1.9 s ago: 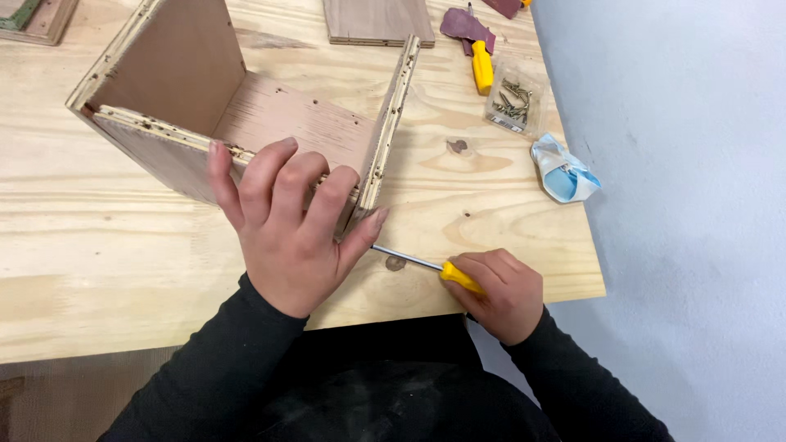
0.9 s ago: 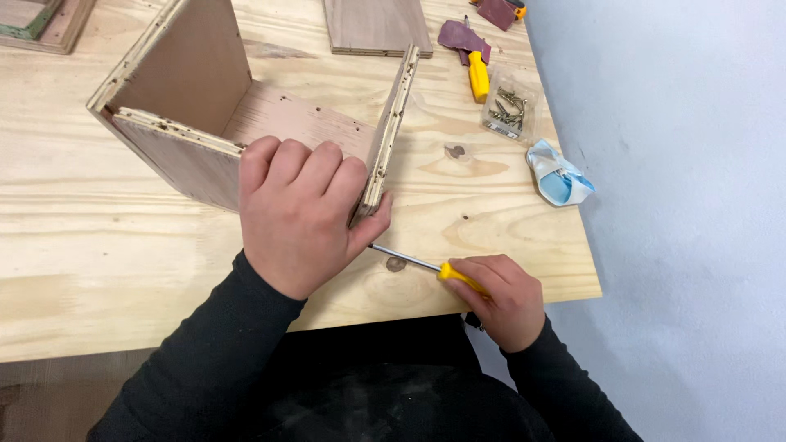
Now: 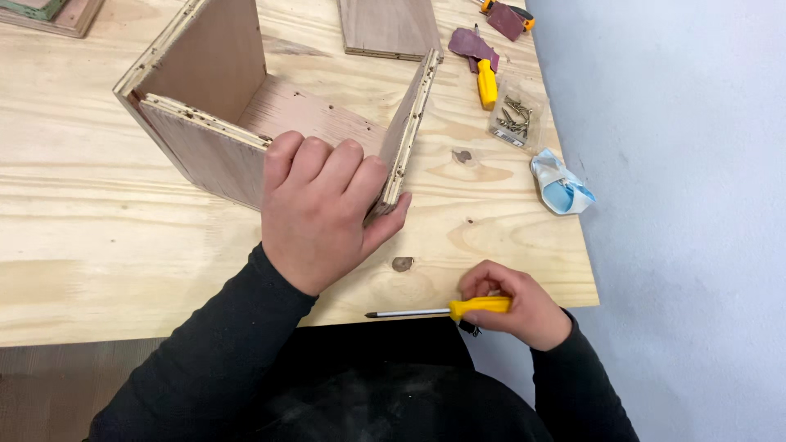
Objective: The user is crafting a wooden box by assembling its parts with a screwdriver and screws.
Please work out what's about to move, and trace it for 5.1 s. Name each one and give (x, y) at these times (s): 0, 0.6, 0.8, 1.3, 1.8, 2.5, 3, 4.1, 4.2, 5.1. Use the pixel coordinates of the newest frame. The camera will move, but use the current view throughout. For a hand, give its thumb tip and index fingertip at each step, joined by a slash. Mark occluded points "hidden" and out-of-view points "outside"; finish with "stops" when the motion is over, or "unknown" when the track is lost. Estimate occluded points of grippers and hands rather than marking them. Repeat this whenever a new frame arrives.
yellow-handled Phillips screwdriver: (453, 311) (457, 271) (453, 276) (449, 281) (448, 280) (445, 280) (445, 279) (448, 271) stops
left hand: (407, 184)/(364, 184) (372, 224)/(381, 190) (377, 220)/(379, 189) (366, 219)/(379, 191) (381, 227)/(378, 190) (385, 228)/(378, 191) (398, 251)/(378, 192) (379, 222)/(381, 192) (381, 221)/(380, 193) (383, 227)/(378, 192)
right hand: (463, 317)/(464, 294) (482, 299)/(478, 275) (474, 304)/(475, 278) (468, 307)/(471, 283) (467, 306)/(472, 281) (455, 307)/(471, 285) (473, 289)/(463, 283) (474, 273)/(459, 272) (463, 303)/(468, 273) (469, 277)/(455, 278)

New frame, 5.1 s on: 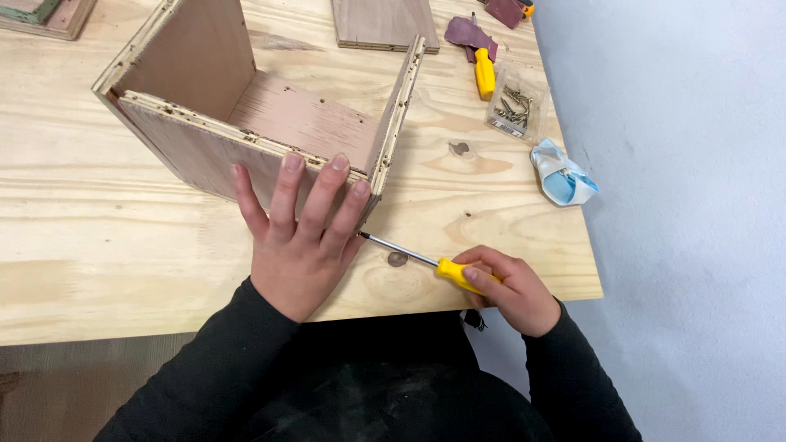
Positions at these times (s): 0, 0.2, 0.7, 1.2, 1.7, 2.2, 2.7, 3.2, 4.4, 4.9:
open plywood box: (262, 115) (265, 118) (266, 118) (266, 117) (267, 117) (274, 118) (306, 147) (300, 146) (324, 92) (325, 73)
yellow-handled Phillips screwdriver: (441, 266) (447, 256) (447, 258) (447, 254) (444, 263) (478, 259) (490, 252) (474, 189) stops
left hand: (374, 220)/(366, 185) (375, 229)/(368, 186) (374, 232)/(367, 187) (372, 232)/(368, 187) (371, 219)/(369, 184) (291, 178)/(239, 112) (356, 191)/(352, 56) (341, 270)/(369, 171) (459, 122)/(441, 70) (479, 124)/(456, 101)
right hand: (465, 271)/(452, 271) (467, 278)/(474, 255) (463, 277)/(478, 256) (470, 274)/(478, 252) (463, 284)/(465, 257) (513, 267)/(491, 262) (524, 266)/(507, 254) (493, 211)/(497, 188) (508, 107)/(507, 115) (503, 115)/(511, 118)

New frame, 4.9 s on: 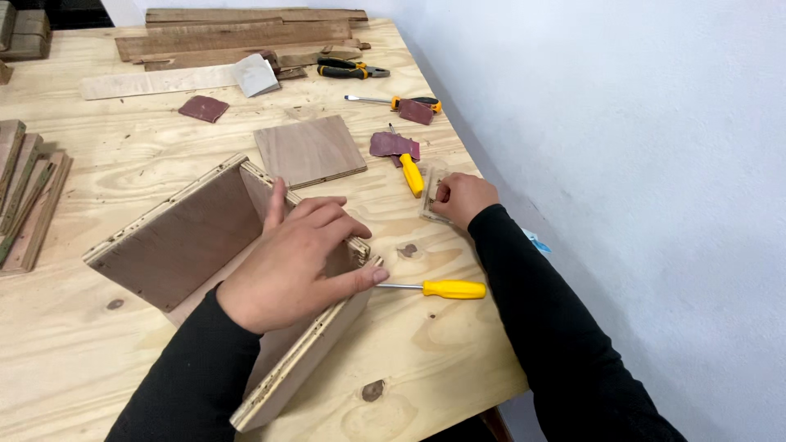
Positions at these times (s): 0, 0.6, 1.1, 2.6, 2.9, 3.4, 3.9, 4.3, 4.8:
open plywood box: (233, 276) (234, 275) (234, 277) (244, 249) (246, 251) stops
brass screw: hidden (403, 262) (380, 278) (382, 263) stops
left hand: (384, 275)/(366, 246) (365, 282)/(361, 241) (367, 283)/(359, 247) (356, 291)/(370, 235) (353, 296)/(371, 235) (358, 284)/(370, 237) stops
right hand: (436, 205)/(443, 206) (404, 274)/(415, 268) (379, 288)/(390, 281) (453, 196)/(446, 196) (446, 193)/(451, 193) (380, 299)/(395, 291) (382, 312)/(381, 292) (383, 304)/(379, 266) (374, 296)/(374, 274)

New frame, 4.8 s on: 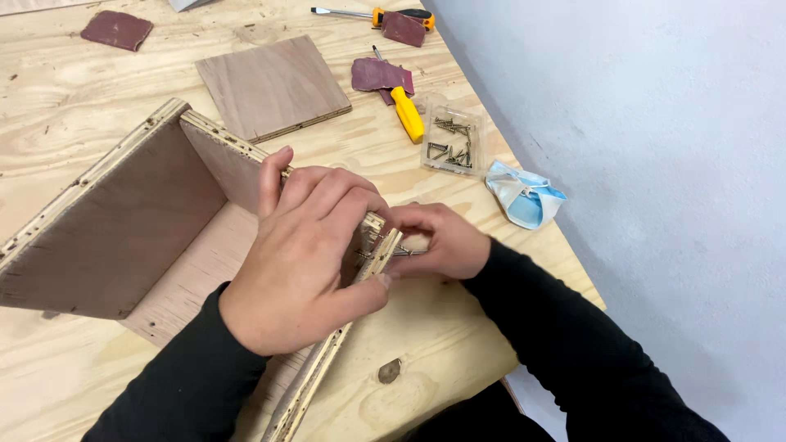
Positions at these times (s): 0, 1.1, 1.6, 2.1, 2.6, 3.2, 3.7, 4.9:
open plywood box: (217, 260) (201, 254) (200, 257) (201, 251) (200, 246) (186, 244) (186, 245) (193, 244)
left hand: (384, 280)/(381, 220) (353, 238)/(344, 158) (363, 237)/(338, 160) (353, 236)/(322, 186) (349, 228)/(318, 195) (301, 184)/(314, 191) (304, 186)/(314, 193) (311, 191)/(320, 185)
right hand: (384, 275)/(381, 248) (416, 225)/(421, 225) (391, 269)/(406, 263) (409, 269)/(428, 270) (404, 273)/(398, 259) (424, 272)/(420, 265) (427, 256)/(438, 259) (417, 265)/(428, 263)

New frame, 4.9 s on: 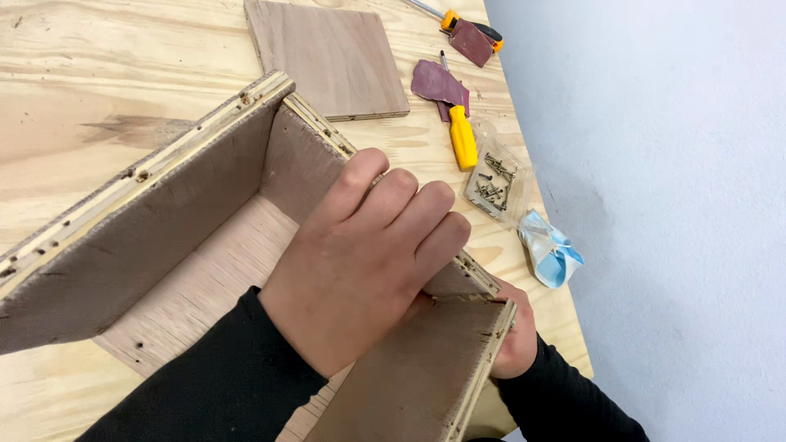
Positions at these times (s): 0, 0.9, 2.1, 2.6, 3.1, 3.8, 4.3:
left hand: (418, 232)/(432, 229) (425, 284)/(431, 236) unknown
right hand: (462, 316)/(469, 313) (451, 316)/(455, 295) (462, 364)/(455, 319) (452, 331)/(445, 323) (463, 313)/(451, 270) (458, 346)/(460, 355) (453, 373)/(468, 367)

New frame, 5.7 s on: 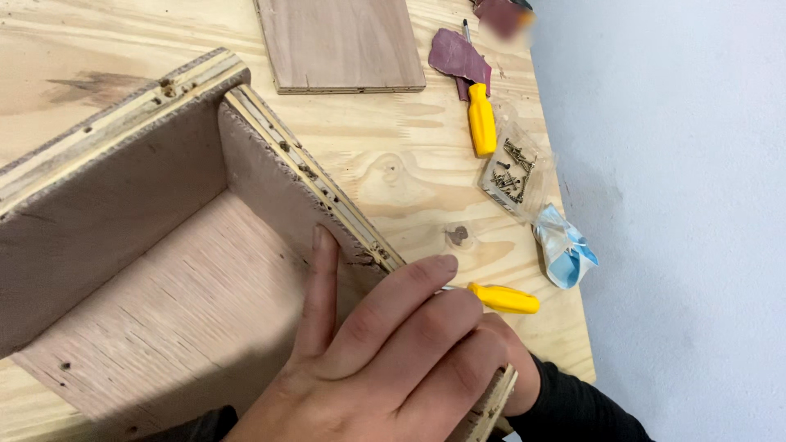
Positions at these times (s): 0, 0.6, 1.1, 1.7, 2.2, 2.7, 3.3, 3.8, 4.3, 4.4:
open plywood box: (224, 270) (216, 272) (221, 300) (233, 382) (254, 393) (251, 398) (239, 400) (218, 413) (220, 401) (217, 402)
yellow-handled Phillips screwdriver: (474, 292) (474, 292) (474, 292) (514, 374) (506, 416) (509, 420) (497, 435) (488, 419) (491, 409) (491, 409)
left hand: (456, 368)/(478, 340) (459, 377)/(483, 338) outside/(498, 347) outside/(504, 384) outside/(507, 383) outside/(506, 382) outside/(503, 383) outside/(500, 379) outside/(498, 374) outside/(500, 372)
right hand: (416, 359)/(415, 361) (385, 360)/(384, 358) (426, 328)/(422, 323) (507, 384)/(518, 357) (502, 429)/(516, 404) (498, 422)/(528, 416) outside/(497, 438) (496, 433)/(479, 427) (495, 413)/(463, 425) (496, 416)/(470, 412)

